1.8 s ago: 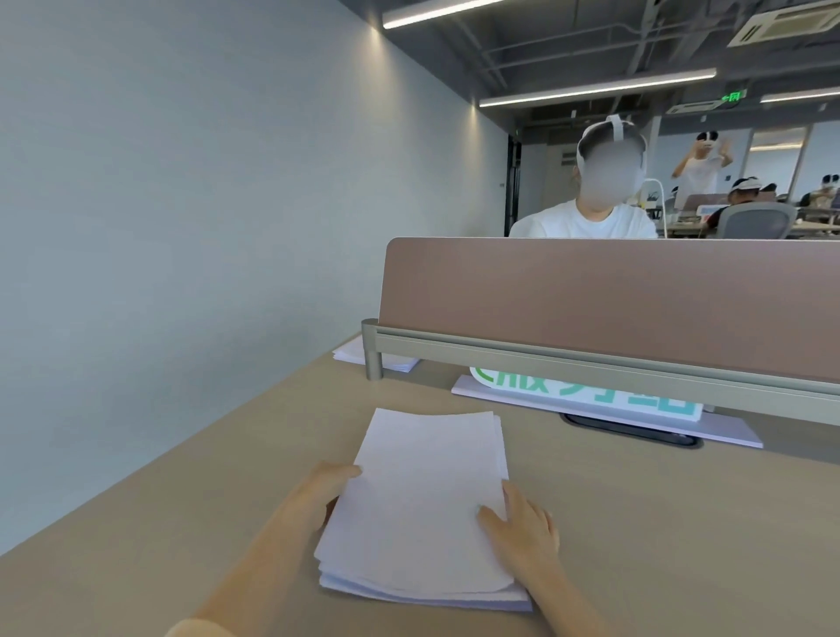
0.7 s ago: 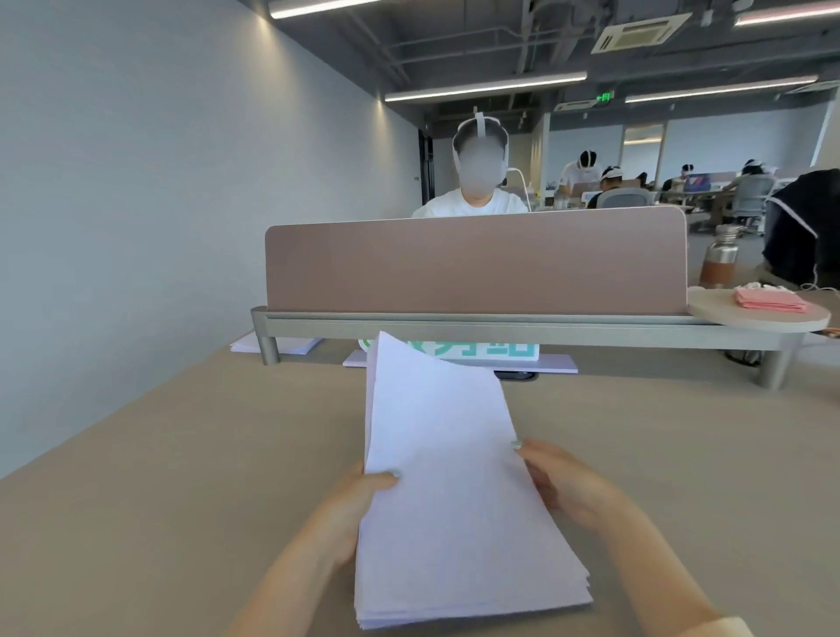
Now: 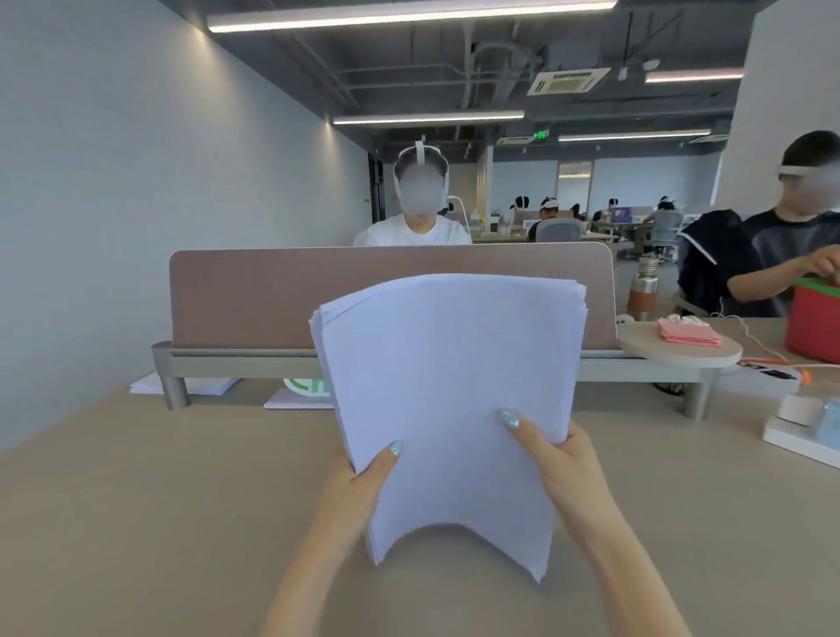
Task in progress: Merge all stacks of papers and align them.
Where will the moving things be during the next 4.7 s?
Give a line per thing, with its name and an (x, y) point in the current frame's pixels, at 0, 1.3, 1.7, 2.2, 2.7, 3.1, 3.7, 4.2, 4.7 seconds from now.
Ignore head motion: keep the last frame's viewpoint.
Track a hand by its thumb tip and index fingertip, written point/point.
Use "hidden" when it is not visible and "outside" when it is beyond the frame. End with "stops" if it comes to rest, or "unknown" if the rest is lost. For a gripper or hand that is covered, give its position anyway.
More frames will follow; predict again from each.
stack of white paper: (453, 407) (421, 445) (437, 463) (453, 482) (431, 436) (426, 429) (430, 452) (423, 433) (413, 557)
left hand: (398, 434)/(394, 424) (324, 356)/(331, 341) unknown
right hand: (503, 414)/(495, 412) (521, 385)/(512, 384) unknown

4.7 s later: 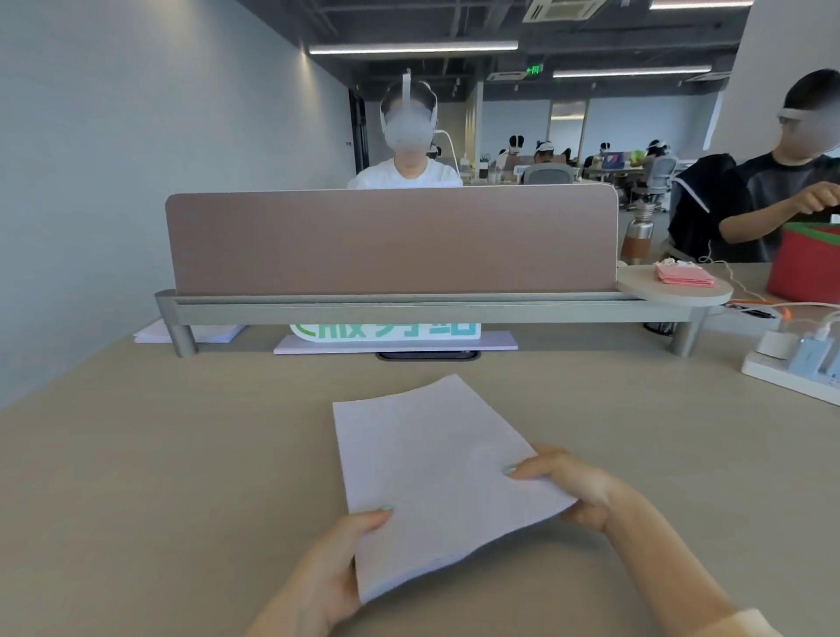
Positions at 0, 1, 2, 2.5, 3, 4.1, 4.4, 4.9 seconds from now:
stack of white paper: (437, 473) (422, 468) (439, 406) (435, 418) (433, 425) (431, 427) (430, 427) (431, 442)
left hand: (400, 516)/(414, 512) (255, 436)/(319, 439) (347, 403)/(348, 398) (335, 394)/(344, 372) (294, 322)/(342, 342) (342, 428)/(345, 396) (341, 417)/(343, 388) (346, 433)/(357, 437)
right hand: (511, 479)/(486, 464) (511, 481)/(495, 477) (511, 388)/(515, 398) (519, 391)/(519, 375) (582, 325)/(526, 335) (523, 416)/(509, 395) (516, 405)/(510, 389) (509, 403)/(498, 416)

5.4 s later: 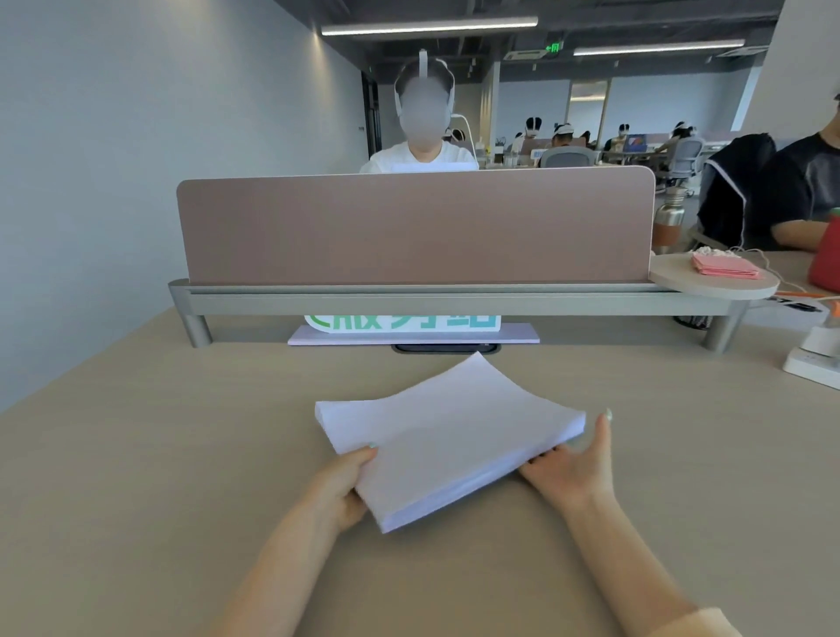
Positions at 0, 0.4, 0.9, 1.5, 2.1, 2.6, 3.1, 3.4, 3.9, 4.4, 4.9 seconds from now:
stack of white paper: (440, 436) (449, 445) (451, 491) (451, 478) (455, 379) (456, 380) (456, 384) (455, 388) (452, 388) (448, 391) (445, 407)
left hand: (383, 451)/(388, 449) (392, 446)/(408, 447) (382, 472)/(398, 468) (388, 461)/(391, 440) (401, 384)/(398, 364) (370, 227)/(376, 226) (369, 238)/(384, 231) (410, 374)/(405, 358) (403, 380)/(402, 346) (397, 377)/(399, 359) (387, 396)/(401, 391)
right hand: (592, 393)/(525, 404) (488, 457)/(484, 444) (506, 476)/(490, 476) (500, 460)/(485, 441) (517, 384)/(495, 378) (536, 233)/(532, 213) (555, 243)/(531, 238) (507, 366)/(495, 353) (497, 359)/(493, 350) (493, 373)/(487, 364) (493, 387)/(476, 388)

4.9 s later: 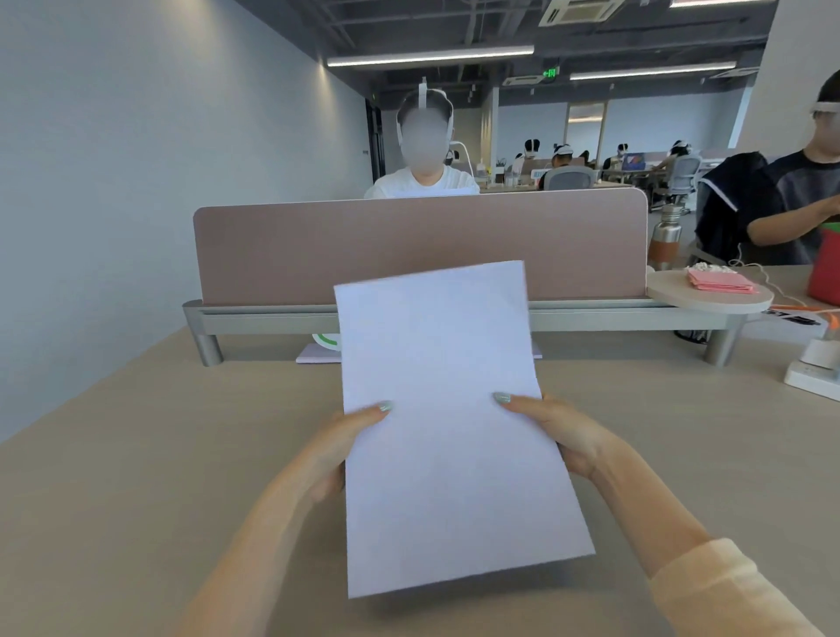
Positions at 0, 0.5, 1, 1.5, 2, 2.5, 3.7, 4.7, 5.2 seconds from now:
stack of white paper: (449, 420) (446, 478) (418, 457) (443, 467) (440, 455) (440, 427) (435, 451) stops
left hand: (393, 410)/(406, 406) (390, 476)/(401, 476) (400, 480)/(405, 465) (279, 432)/(332, 433) (343, 445)/(351, 443) (335, 434)/(350, 405) (324, 442)/(344, 403) (319, 357)/(333, 376) (318, 354)/(327, 374)
right hand: (495, 401)/(479, 402) (547, 419)/(495, 448) (478, 454)/(468, 454) (526, 478)/(513, 476) (522, 458)/(509, 453) (531, 413)/(512, 407) (546, 413)/(519, 383) (559, 339)/(544, 322) (570, 332)/(539, 309)

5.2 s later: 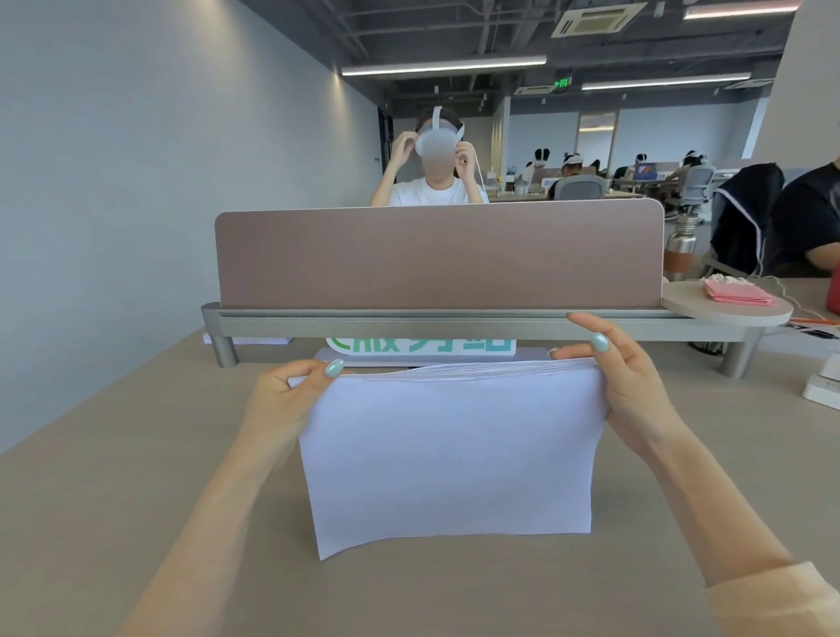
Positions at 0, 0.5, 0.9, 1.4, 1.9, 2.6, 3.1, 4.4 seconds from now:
stack of white paper: (451, 456) (453, 458) (449, 442) (447, 445) (446, 441) (430, 458) (439, 472) (424, 399)
left hand: (341, 358)/(348, 378) (358, 445)/(363, 405) (368, 433)/(362, 419) (364, 475)/(370, 440) (368, 465)/(376, 444) (419, 498)/(426, 484) (310, 452)/(361, 470) (353, 395)/(363, 397)
right hand: (593, 341)/(559, 318) (545, 394)/(534, 377) (537, 410)/(526, 392) (528, 448)/(521, 421) (529, 443)/(516, 422) (511, 423)/(486, 430) (493, 491)/(480, 478) (474, 406)/(470, 406)

